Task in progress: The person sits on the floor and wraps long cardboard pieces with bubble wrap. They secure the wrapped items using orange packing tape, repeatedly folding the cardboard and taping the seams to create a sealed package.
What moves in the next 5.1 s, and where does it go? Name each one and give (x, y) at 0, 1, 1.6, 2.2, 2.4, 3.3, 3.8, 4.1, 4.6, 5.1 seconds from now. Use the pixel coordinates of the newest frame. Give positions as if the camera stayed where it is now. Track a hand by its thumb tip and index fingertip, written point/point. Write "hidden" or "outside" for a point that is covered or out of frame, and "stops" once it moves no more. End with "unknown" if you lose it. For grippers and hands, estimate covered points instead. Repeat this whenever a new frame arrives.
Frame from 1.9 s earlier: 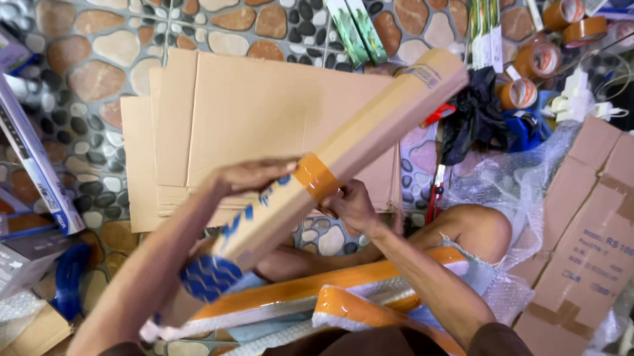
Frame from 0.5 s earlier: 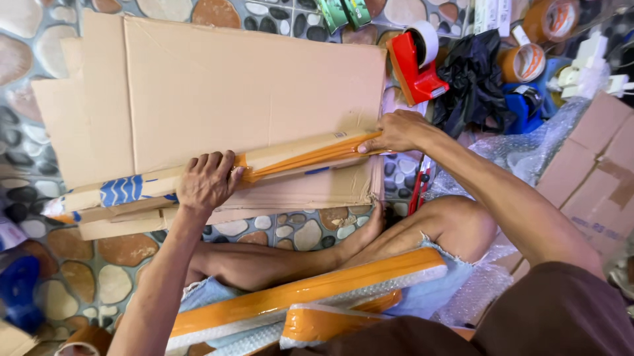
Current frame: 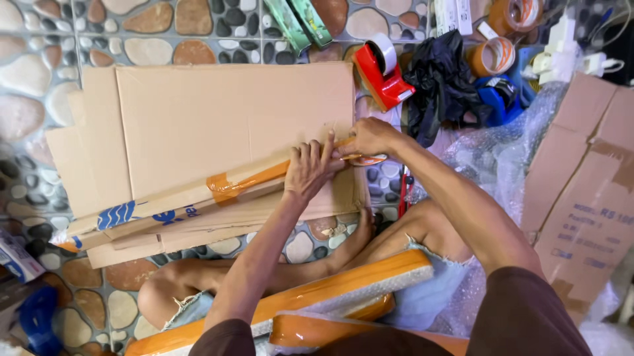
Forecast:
long cardboard package with orange tape: (220, 188) (235, 200) (216, 196) (262, 186) (256, 186) (277, 173) (249, 187) (234, 189) (221, 190) (227, 193)
orange packing tape roll: (365, 158) (350, 192) (332, 167) (381, 154) (280, 179) (101, 247) (62, 217) (67, 201) (63, 203) (64, 205)
left hand: (332, 163)/(331, 132) (370, 155)/(351, 153) (332, 186)/(314, 176) (392, 167)/(380, 157) (303, 189)/(288, 178) (84, 226)/(86, 237) (108, 211)/(80, 213) (116, 198)/(86, 203) (110, 194)/(92, 214) (119, 197)/(83, 217)
right hand: (335, 157)/(355, 152) (367, 160)/(349, 167) (371, 169)/(371, 135) (379, 161)/(369, 127) (384, 166)/(372, 130) (385, 166)/(383, 140) (368, 146)/(382, 177) (238, 154)/(247, 132) (42, 208)/(70, 201) (46, 213)/(77, 201)

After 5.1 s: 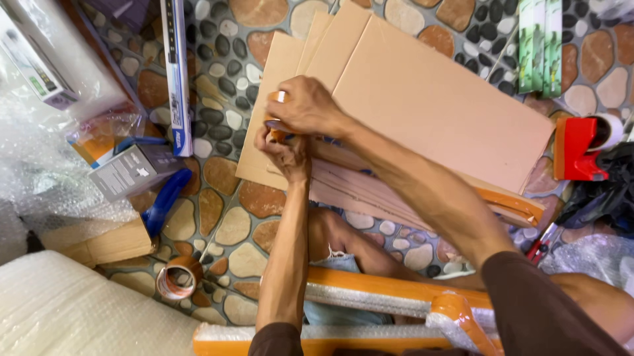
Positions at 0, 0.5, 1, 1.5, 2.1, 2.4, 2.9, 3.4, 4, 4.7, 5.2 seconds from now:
long cardboard package with orange tape: (411, 178) (427, 171) (411, 172) (432, 179) (452, 161) (491, 171) (445, 164) (429, 155) (423, 186) (405, 180) (405, 179)
orange packing tape roll: (278, 111) (337, 135) (531, 214) (550, 230) (561, 247) (569, 236) (529, 208) (532, 182) (557, 202) (259, 166) (256, 141)
left hand: (296, 127)/(265, 128) (313, 145)/(306, 109) (320, 150)/(316, 117) (336, 168)/(342, 124) (524, 227)/(578, 208) (593, 219)/(586, 187) (538, 241)/(528, 208) (560, 204)/(535, 193) (575, 221)/(532, 205) (281, 163)/(248, 158) (239, 127)/(244, 125)
right hand: (264, 110)/(287, 114) (329, 136)/(349, 139) (508, 213)/(515, 208) (536, 226)/(550, 235) (562, 228)/(556, 234) (599, 218)/(576, 219) (544, 201)/(522, 197) (501, 195)/(522, 162) (529, 211)/(536, 181) (533, 216)/(542, 175) (536, 200)/(527, 215)

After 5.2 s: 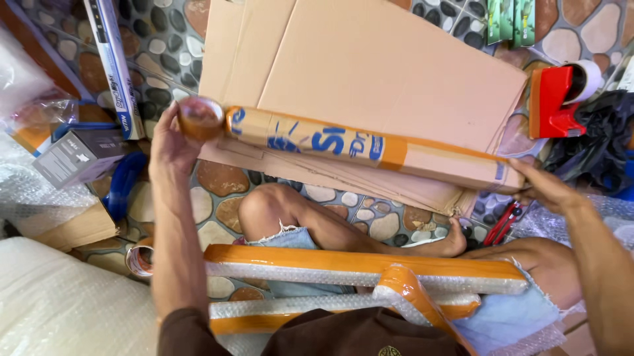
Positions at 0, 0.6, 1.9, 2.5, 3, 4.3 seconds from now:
long cardboard package with orange tape: (376, 147) (367, 139) (355, 142) (360, 137) (315, 119) (307, 115)
orange packing tape roll: (201, 117) (205, 90) (379, 150) (511, 192) (460, 162) (481, 172)
red utility knife: (503, 223) (503, 223) (503, 223) (503, 223) (503, 223) (554, 209)
left hand: (176, 103)/(189, 100) (241, 102)/(216, 96) (250, 131)/(252, 89) (312, 157)/(326, 113) (422, 166)/(458, 145) (433, 206)/(460, 169)
right hand: (509, 160)/(502, 177) (302, 102)/(307, 71) (370, 159)/(384, 152) (502, 186)/(509, 193) (449, 165)/(454, 160) (517, 177)/(506, 171)

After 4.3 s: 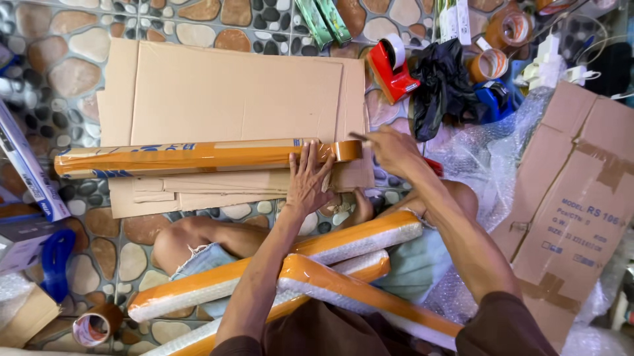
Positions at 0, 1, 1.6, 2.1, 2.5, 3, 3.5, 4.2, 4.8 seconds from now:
long cardboard package with orange tape: (193, 157) (184, 162) (184, 156) (179, 160) (218, 140) (225, 15) (240, 48) stops
orange packing tape roll: (347, 151) (341, 155) (346, 150) (399, 148) stops
red utility knife: (416, 158) (389, 156) (372, 189) stops
cardboard sheet with blue print on one side: (233, 109) (233, 109) (233, 109) (233, 109) (233, 109) (233, 109) (230, 131) (230, 121) (239, 143)
left hand: (332, 195)/(335, 155) (333, 199)/(343, 164) (317, 159)/(327, 143) (323, 161)/(330, 147) (248, 150)/(239, 128) (237, 202)/(222, 152) (238, 210)/(228, 178) (242, 207)/(228, 180) (217, 191)/(222, 175)
right hand: (372, 144)/(367, 143) (340, 155)/(342, 151) (350, 162)/(338, 138) (317, 145)/(309, 132) (375, 144)/(372, 144) (281, 75)/(300, 38) (299, 188)/(284, 176) (311, 187)/(310, 184) (326, 183)/(307, 167)

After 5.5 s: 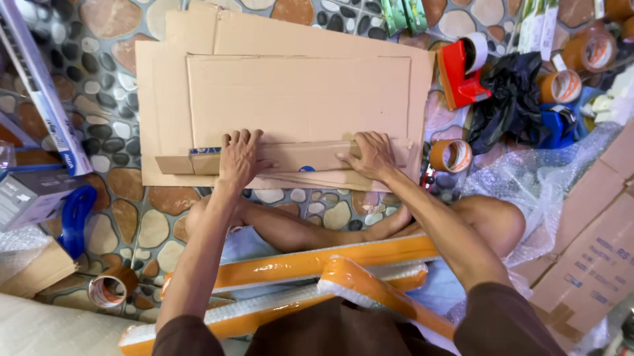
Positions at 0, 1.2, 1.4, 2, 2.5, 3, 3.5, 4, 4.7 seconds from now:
cardboard sheet with blue print on one side: (292, 119) (303, 113) (303, 121) (303, 120) (291, 129) (283, 119) (300, 113) (311, 117) (297, 121)
long bubble-wrapped item with orange tape: (391, 302) (391, 302) (391, 302) (391, 302) (403, 318) (377, 251) (304, 142) (305, 166) (281, 153)
left hand: (271, 169)/(262, 138) (203, 170)/(199, 170) (208, 176)/(201, 175) (209, 177)/(203, 168) (249, 198)/(249, 168) (294, 188)/(292, 171) (299, 181)/(302, 177) (301, 177)/(302, 171) (283, 140)/(276, 133)
right hand: (339, 158)/(353, 145) (373, 166)/(373, 160) (361, 172)/(361, 169) (358, 179)/(357, 169) (388, 345)/(393, 307) (420, 334)/(426, 281) (290, 164)/(281, 135) (293, 156)/(288, 154) (330, 185)/(326, 148)

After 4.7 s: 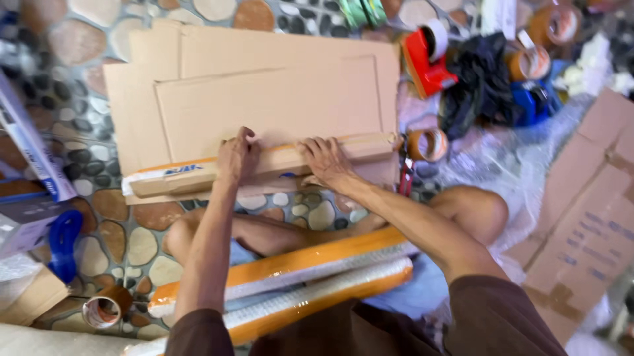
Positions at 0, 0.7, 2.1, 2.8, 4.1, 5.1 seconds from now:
cardboard sheet with blue print on one side: (269, 124) (272, 115) (264, 145) (258, 133) (249, 132) (242, 47)
long bubble-wrapped item with orange tape: (260, 156) (279, 146) (274, 164) (269, 146) (251, 145) hidden
left hand: (258, 143)/(251, 137) (268, 164)/(247, 136) (229, 183)/(216, 141) (288, 157)/(268, 116) (278, 152)/(269, 112) (260, 32)/(239, 34)
right hand: (308, 183)/(299, 146) (298, 155)/(303, 125) (302, 173)/(304, 139) (286, 122)/(305, 100) (316, 149)/(314, 106) (287, 183)/(311, 150)

